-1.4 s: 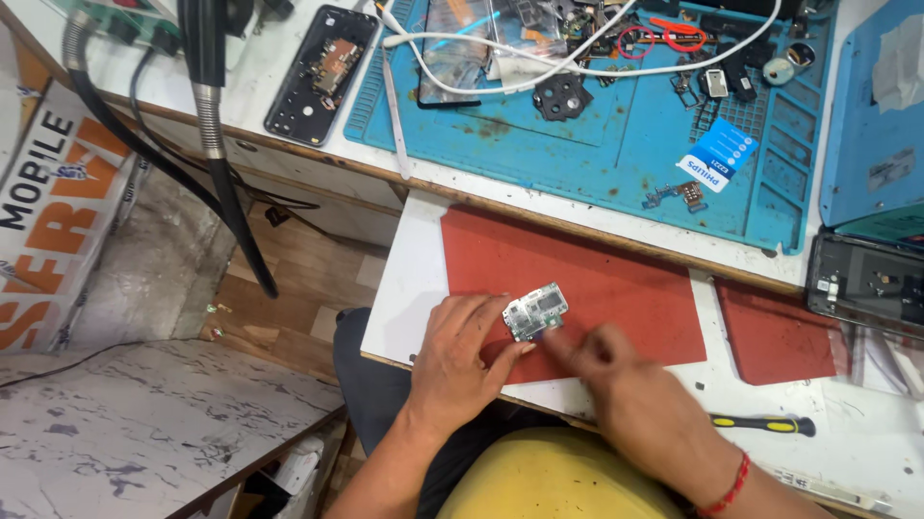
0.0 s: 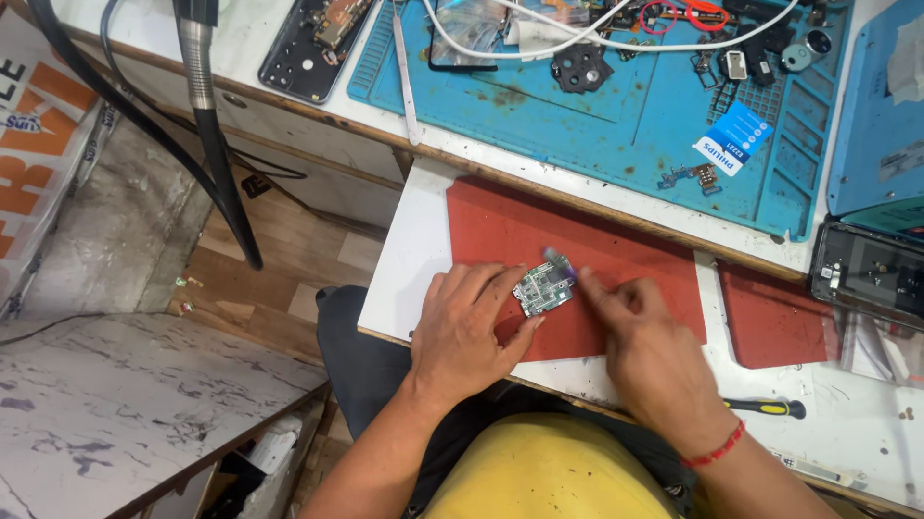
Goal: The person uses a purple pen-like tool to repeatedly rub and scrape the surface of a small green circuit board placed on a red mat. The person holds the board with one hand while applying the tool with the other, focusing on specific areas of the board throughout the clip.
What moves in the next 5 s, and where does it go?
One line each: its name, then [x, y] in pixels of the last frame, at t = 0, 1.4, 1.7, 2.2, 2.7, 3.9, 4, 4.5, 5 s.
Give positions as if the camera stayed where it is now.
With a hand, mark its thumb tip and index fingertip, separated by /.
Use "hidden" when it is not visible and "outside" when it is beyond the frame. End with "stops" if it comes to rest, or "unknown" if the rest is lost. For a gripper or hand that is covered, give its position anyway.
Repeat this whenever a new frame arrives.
purple cleaning brush: [582, 281] [586, 279] [575, 278] [578, 283] [585, 285] [528, 332] [520, 325] [527, 320] [503, 308]
left hand: [536, 323]/[523, 266] [539, 322]/[521, 268] [537, 319]/[519, 267] [536, 318]/[516, 270] [545, 322]/[529, 287] [517, 366]/[524, 330] [506, 359]/[517, 320] [496, 360]/[514, 315] [494, 344]/[500, 326]
right hand: [620, 329]/[588, 273] [629, 329]/[598, 274] [619, 335]/[585, 270] [624, 335]/[586, 278] [618, 332]/[593, 279] [581, 319]/[576, 253] [571, 317]/[566, 260] [571, 312]/[576, 265] [579, 306]/[575, 270]

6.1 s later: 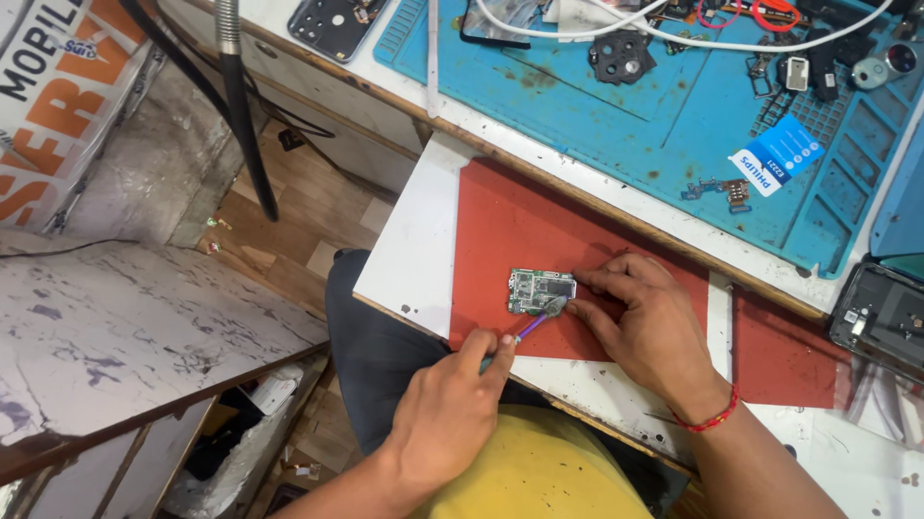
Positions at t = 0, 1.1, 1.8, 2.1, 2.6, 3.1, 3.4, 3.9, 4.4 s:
purple cleaning brush: [523, 333] [533, 320] [515, 322] [511, 337] [513, 317] [526, 309] [509, 334] [510, 333] [501, 310]
left hand: [483, 377]/[507, 330] [502, 356]/[517, 317] [484, 362]/[498, 324] [478, 377]/[496, 332] [480, 357]/[498, 317] [492, 352]/[505, 313] [473, 370]/[494, 333] [476, 358]/[491, 330] [475, 350]/[492, 318]
right hand: [574, 308]/[580, 276] [576, 314]/[575, 267] [573, 312]/[574, 269] [571, 314]/[573, 272] [572, 309]/[577, 274] [571, 312]/[581, 271] [574, 312]/[579, 275] [562, 324]/[557, 274] [567, 316]/[563, 267]

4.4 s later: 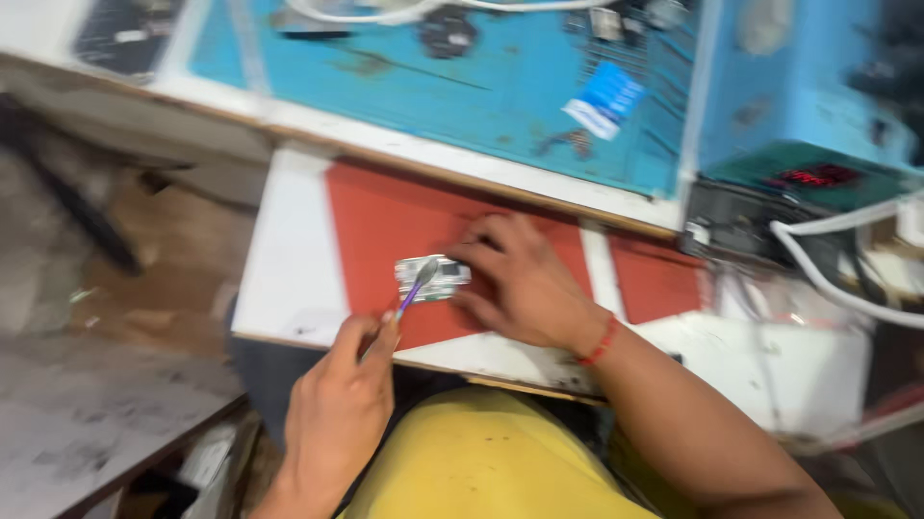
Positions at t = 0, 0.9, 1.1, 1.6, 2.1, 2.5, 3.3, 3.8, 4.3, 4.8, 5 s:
purple cleaning brush: [403, 307] [408, 318] [413, 322] [405, 326] [384, 315] [391, 326] [508, 257] [440, 283] [440, 259] [443, 250] [449, 256]
left hand: [384, 353]/[395, 318] [387, 354]/[399, 325] [385, 365]/[403, 328] [374, 369]/[392, 328] [369, 354]/[377, 328] [366, 366]/[381, 329] [433, 370]/[433, 354] [427, 301]/[393, 266] [424, 303]/[393, 277] stops
right hand: [468, 301]/[455, 254] [462, 312]/[451, 266] [460, 311]/[446, 265] [459, 313]/[448, 264] [459, 314]/[448, 268] [459, 312]/[446, 265] [490, 283]/[473, 274] [485, 331]/[443, 278] [482, 294]/[446, 245] [482, 311]/[437, 259] [491, 311]/[450, 258]

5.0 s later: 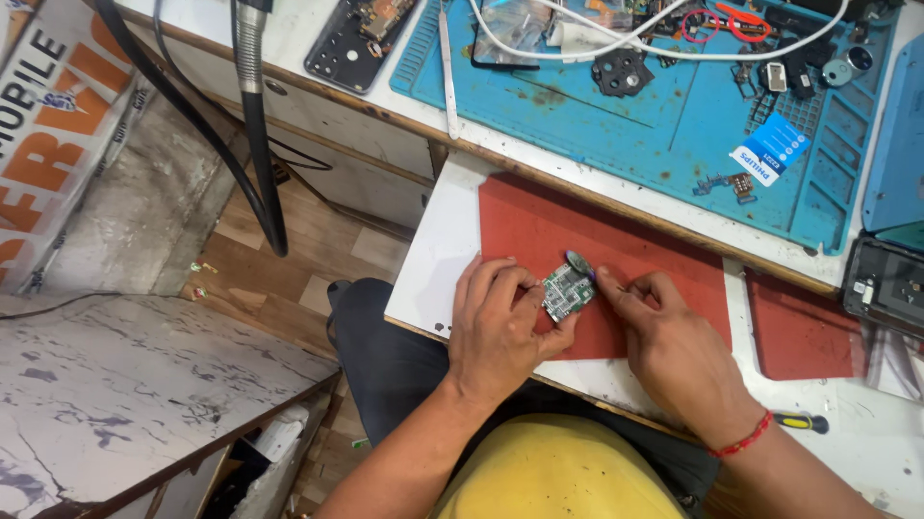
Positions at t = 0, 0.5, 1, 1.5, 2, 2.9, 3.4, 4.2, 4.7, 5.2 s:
purple cleaning brush: [593, 275] [584, 283] [602, 333] [589, 293] [597, 285] [589, 295] [593, 315] [582, 312] stops
left hand: [565, 317]/[539, 295] [561, 321]/[540, 293] [573, 332]/[544, 290] [569, 330]/[538, 279] [571, 324]/[535, 272] [566, 326]/[538, 284] [567, 328]/[538, 287] [614, 322]/[591, 309] [644, 345]/[616, 322] [704, 470]/[695, 407]
right hand: [634, 335]/[595, 278] [625, 344]/[586, 286] [644, 383]/[601, 318] [635, 349]/[592, 296] [634, 326]/[596, 279] [640, 337]/[597, 285] [644, 354]/[603, 296] [620, 358]/[584, 306] [622, 350]/[595, 307] [617, 353]/[589, 316]

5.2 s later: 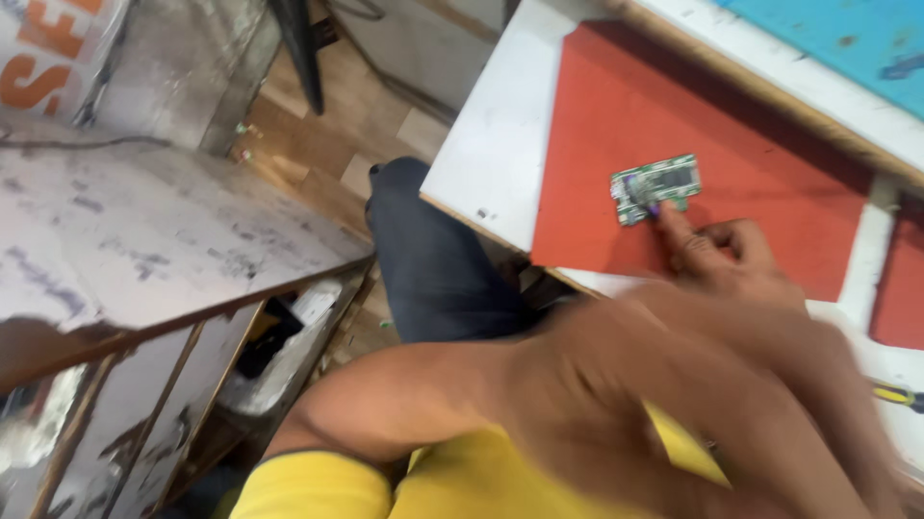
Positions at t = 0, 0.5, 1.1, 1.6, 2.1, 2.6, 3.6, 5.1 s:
purple cleaning brush: [655, 211] [703, 188] [656, 214] [670, 198] [690, 204] [696, 201] [664, 210] [691, 187]
left hand: [803, 402]/[813, 323] [650, 232]/[632, 168] [643, 226]/[623, 167] [642, 227]/[616, 167] [639, 227]/[611, 171] [639, 224]/[610, 168] [636, 231]/[612, 170] [632, 236]/[605, 177]
right hand: [684, 265]/[661, 216] [746, 253]/[712, 174] [723, 273]/[673, 193] [729, 257]/[691, 174] [728, 277]/[700, 184] [737, 282]/[706, 182] [708, 283]/[672, 199] [733, 238]/[700, 169]

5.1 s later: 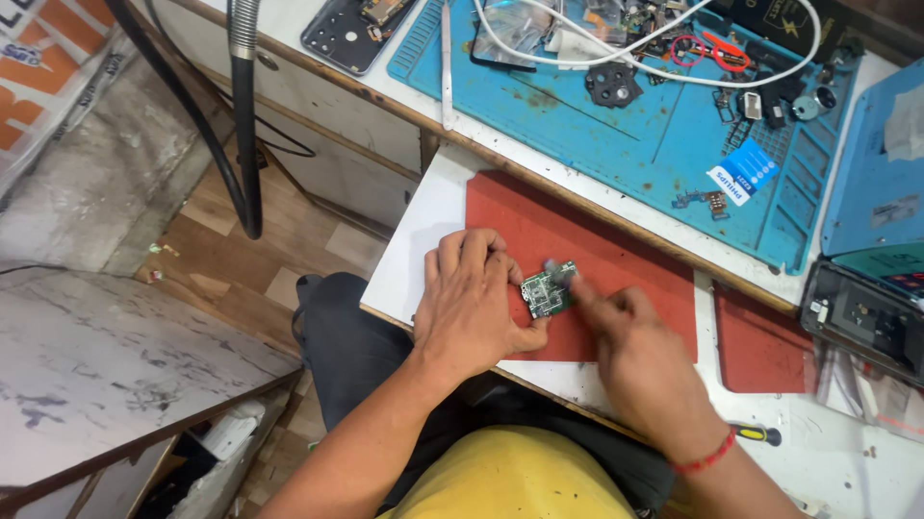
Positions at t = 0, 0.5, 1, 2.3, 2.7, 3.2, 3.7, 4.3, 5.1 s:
purple cleaning brush: [573, 287] [578, 272] [573, 283] [552, 307] [576, 301] [580, 288] [556, 306] [570, 297] [578, 282]
right hand: [606, 325]/[577, 274] [602, 329]/[574, 274] [600, 341]/[568, 284] [604, 355]/[566, 288] [615, 366]/[578, 295] [605, 359]/[577, 290] [596, 360]/[564, 289] [608, 368]/[576, 295] [616, 349]/[576, 279]

